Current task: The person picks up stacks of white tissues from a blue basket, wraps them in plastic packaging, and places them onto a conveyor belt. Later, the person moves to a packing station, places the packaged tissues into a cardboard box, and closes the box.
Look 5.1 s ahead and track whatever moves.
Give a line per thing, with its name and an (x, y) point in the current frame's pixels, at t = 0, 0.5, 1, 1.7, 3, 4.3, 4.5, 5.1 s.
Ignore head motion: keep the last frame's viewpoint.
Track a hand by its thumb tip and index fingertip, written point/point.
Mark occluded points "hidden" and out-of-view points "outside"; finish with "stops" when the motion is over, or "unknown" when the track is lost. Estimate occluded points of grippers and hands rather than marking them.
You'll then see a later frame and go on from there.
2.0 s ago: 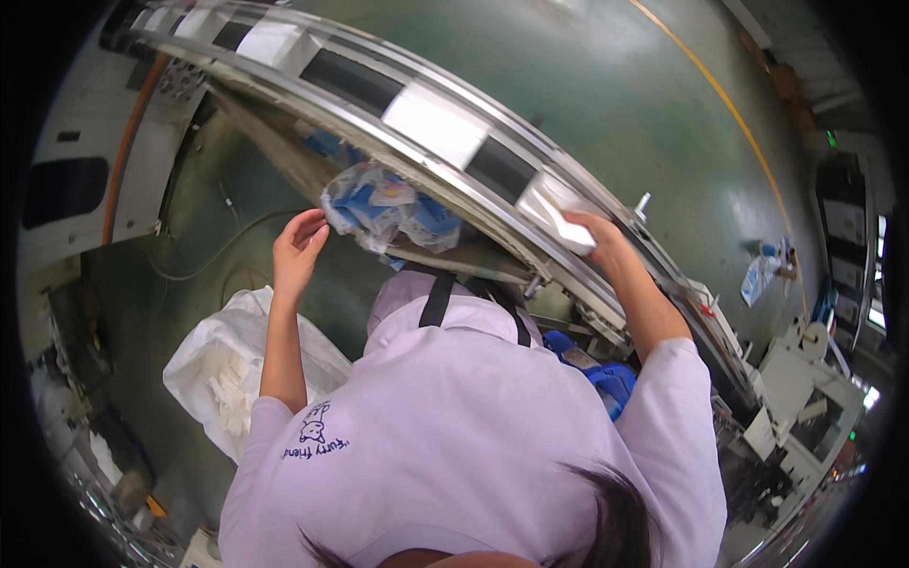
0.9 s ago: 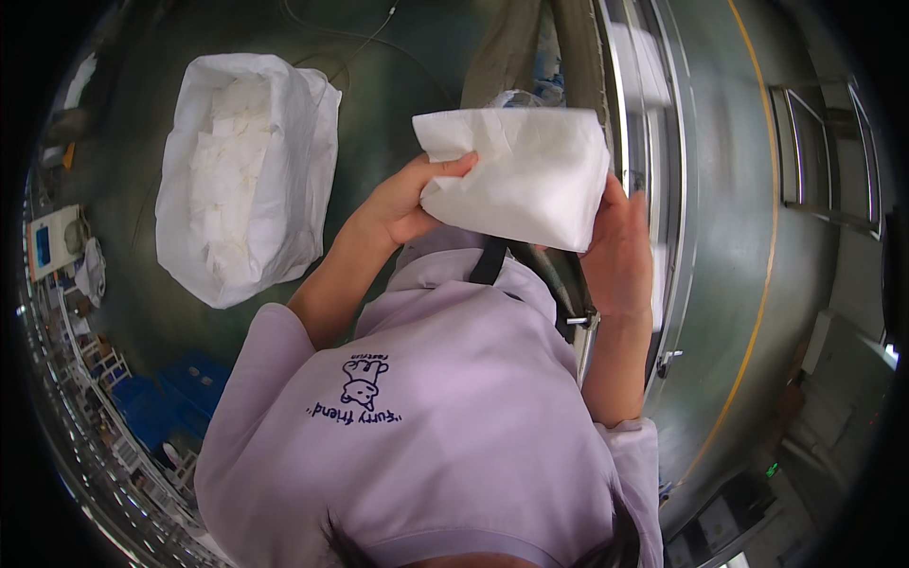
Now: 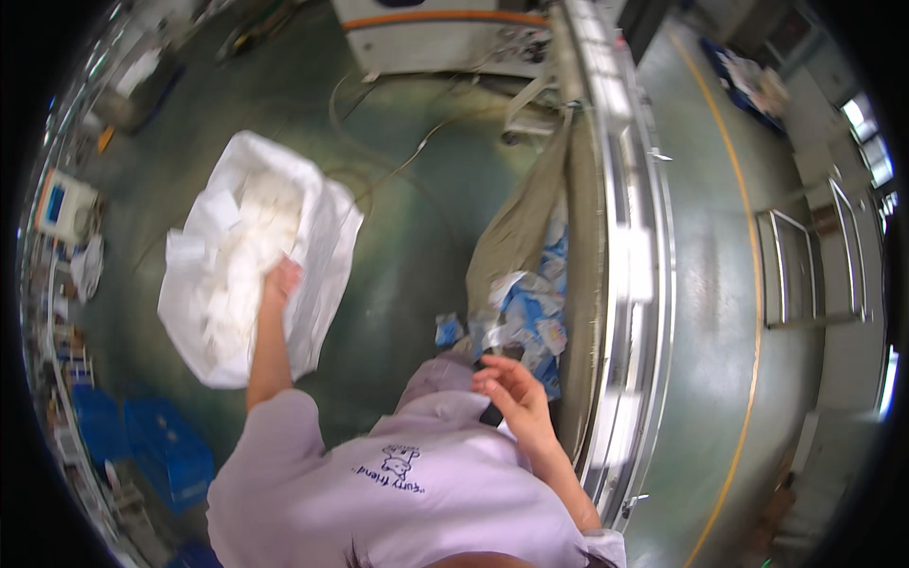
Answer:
white tissue stack: hidden (642, 135) (608, 396) (669, 494) hidden hidden hidden hidden
white tissue stack: hidden hidden hidden hidden hidden (609, 539) (616, 542) (625, 467)
left hand: (280, 254)/(287, 258) (598, 171)/(601, 159) (602, 394)/(607, 359) (623, 494)/(689, 429) (314, 281)/(314, 288) (604, 531)/(627, 515) (584, 520)/(643, 508) (616, 428)/(619, 446)
right hand: (486, 386)/(485, 361) (546, 446)/(565, 423) (544, 504)/(563, 494) (615, 515)/(680, 515) (569, 391)/(579, 372) (597, 561)/(622, 556) (589, 564)/outside (677, 521)/(664, 474)

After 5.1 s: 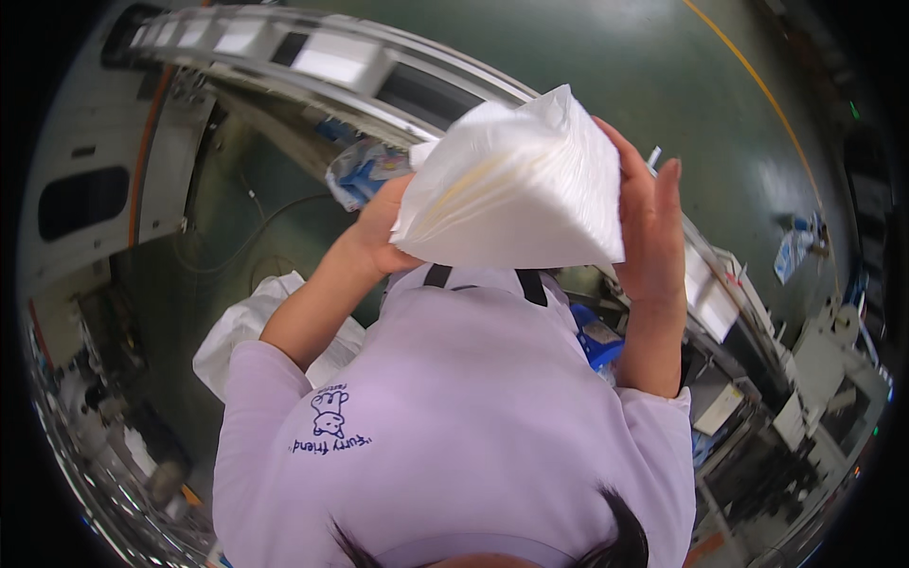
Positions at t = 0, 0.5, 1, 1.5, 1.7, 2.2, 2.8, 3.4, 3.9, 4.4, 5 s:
white tissue stack: (514, 185) (466, 169) (253, 306) hidden hidden hidden hidden hidden hidden hidden hidden
white tissue stack: hidden hidden hidden (265, 54) (420, 77) (659, 245) (655, 233) (564, 173) (695, 311) hidden hidden
white tissue stack: hidden hidden hidden hidden hidden hidden hidden hidden hidden (231, 33) (427, 108)
left hand: (441, 175)/(489, 173) (401, 181)/(448, 169) (248, 344)/(248, 331) (244, 238)/(238, 231) (384, 74)/(350, 54) (648, 240)/(631, 223) (621, 250)/(644, 159) (561, 166)/(549, 161) (442, 123)/(446, 113) (253, 101)/(254, 94) (422, 110)/(398, 88)
right hand: (673, 156)/(592, 126) (595, 102)/(531, 86) (408, 236)/(394, 220) (425, 259)/(411, 238) (497, 276)/(488, 245) (646, 335)/(668, 320) (678, 264)/(750, 227) (641, 229)/(687, 203) (570, 209)/(578, 176) (560, 171)/(557, 143) (492, 127)/(500, 136)

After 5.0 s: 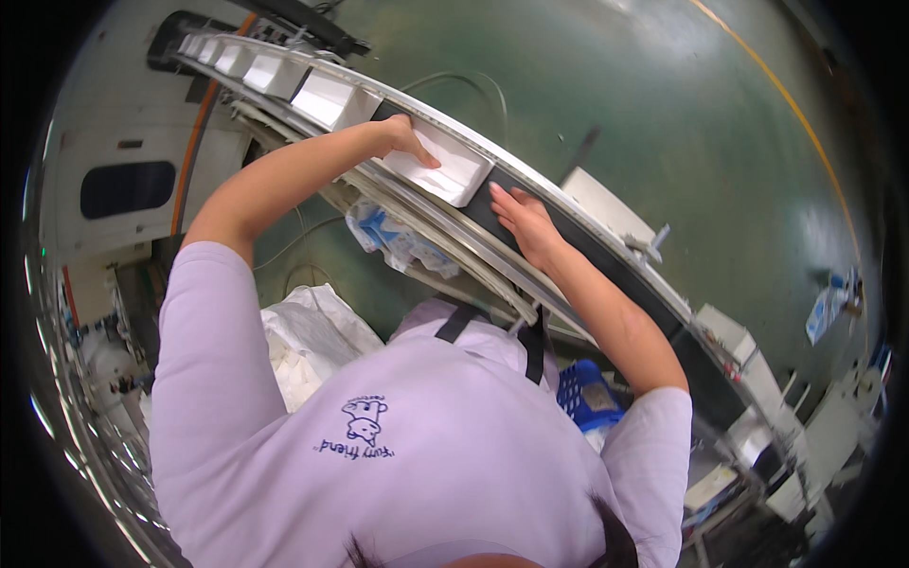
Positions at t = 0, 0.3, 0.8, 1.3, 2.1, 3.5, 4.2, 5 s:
white tissue stack: (439, 163) (570, 259) (596, 409) (485, 321) (416, 320) (491, 185) hidden hidden
left hand: (435, 165)/(419, 136) (557, 260)/(558, 235) (556, 353)/(608, 277) (437, 256)/(490, 274) (379, 288)/(424, 283) (460, 163)/(459, 166) (473, 523)/(485, 532) outside
right hand: (494, 193)/(512, 195) (587, 278)/(588, 260) (636, 434)/(682, 356) (646, 305)/(589, 251) (538, 262)/(501, 207) (452, 409)/(496, 399) (434, 536)/(451, 539) (425, 526)/(422, 521)

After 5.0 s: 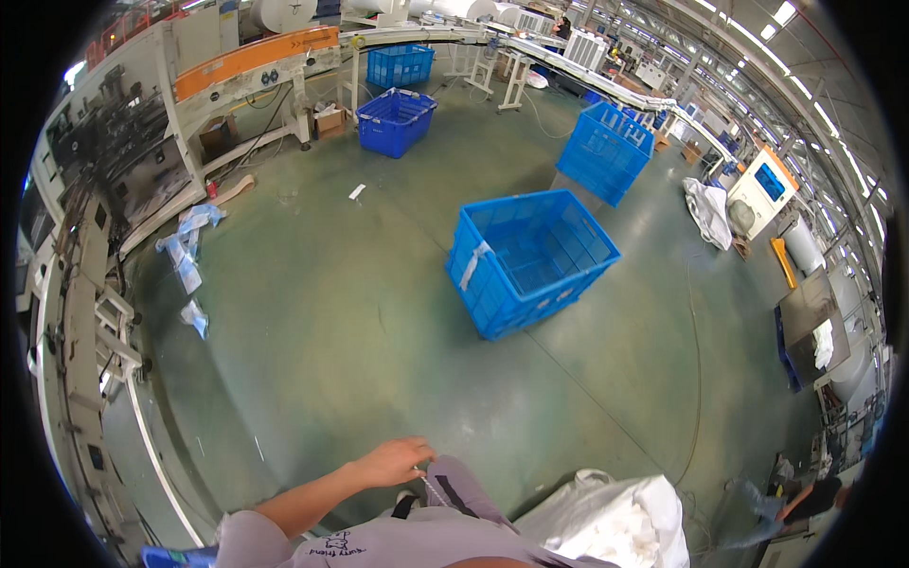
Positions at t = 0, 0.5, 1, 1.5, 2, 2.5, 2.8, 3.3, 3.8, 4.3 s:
left hand: (417, 472)/(423, 456) (361, 257)/(362, 258) (402, 127)/(404, 129) (409, 129)/(407, 132) (446, 111)/(444, 111) (527, 85)/(528, 86) (540, 81)/(540, 83) (564, 96)/(565, 99) (567, 128)/(568, 131) (572, 124)/(572, 126)
right hand: (545, 504)/(550, 500) (445, 282)/(447, 277) (477, 230)/(482, 235) (472, 144)/(474, 146) (525, 144)/(527, 149) (541, 122)/(542, 127) (545, 105)/(548, 109) (548, 136)/(548, 141) (555, 126)/(559, 132) (564, 132)/(568, 137)

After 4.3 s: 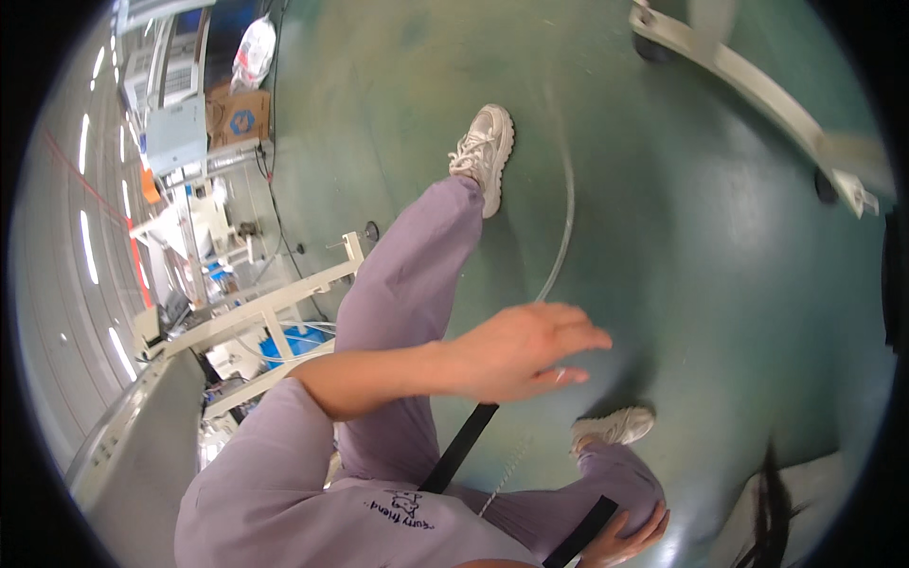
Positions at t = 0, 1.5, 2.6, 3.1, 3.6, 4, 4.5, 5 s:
left hand: (585, 380)/(605, 350) (253, 94)/(258, 105) unknown

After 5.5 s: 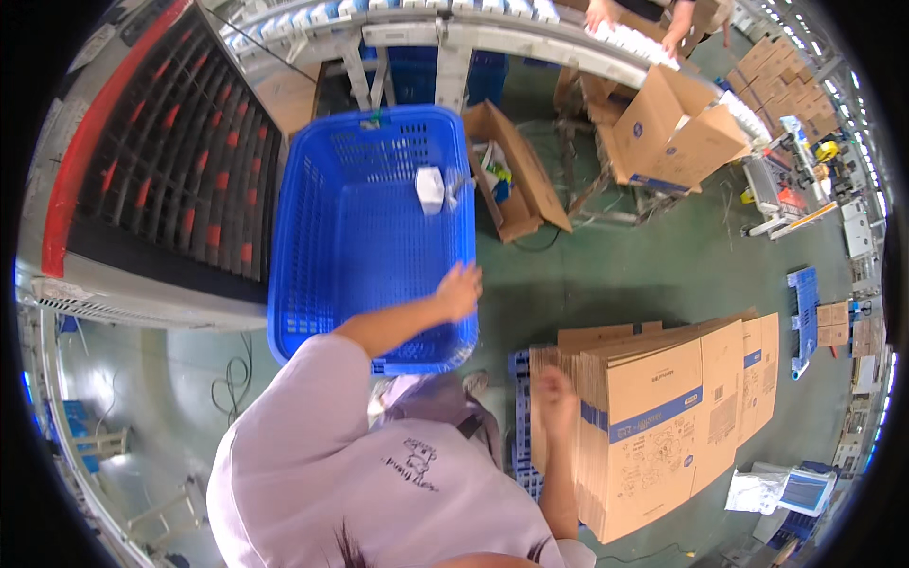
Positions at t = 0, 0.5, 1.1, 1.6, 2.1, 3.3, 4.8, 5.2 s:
blue perforated plastic basket: (375, 239) (404, 199) (556, 92) stops
row of blue-and-white tissue packs: hidden hidden hidden hidden hidden (629, 15) (672, 54) (701, 42)
left hand: (480, 312)/(483, 288) (445, 270)/(434, 266) (653, 165)/(652, 166) (714, 131)/(712, 131) (688, 77)/(687, 77) (673, 73)/(668, 73) (636, 54)/(604, 49) (669, 48)/(641, 37)
right hand: (544, 386)/(546, 375) (641, 367)/(657, 360) (622, 386)/(634, 379) (743, 254)/(746, 251) (762, 163)/(763, 160) (723, 103)/(720, 100) (685, 74)/(688, 84) (715, 72)/(720, 72)

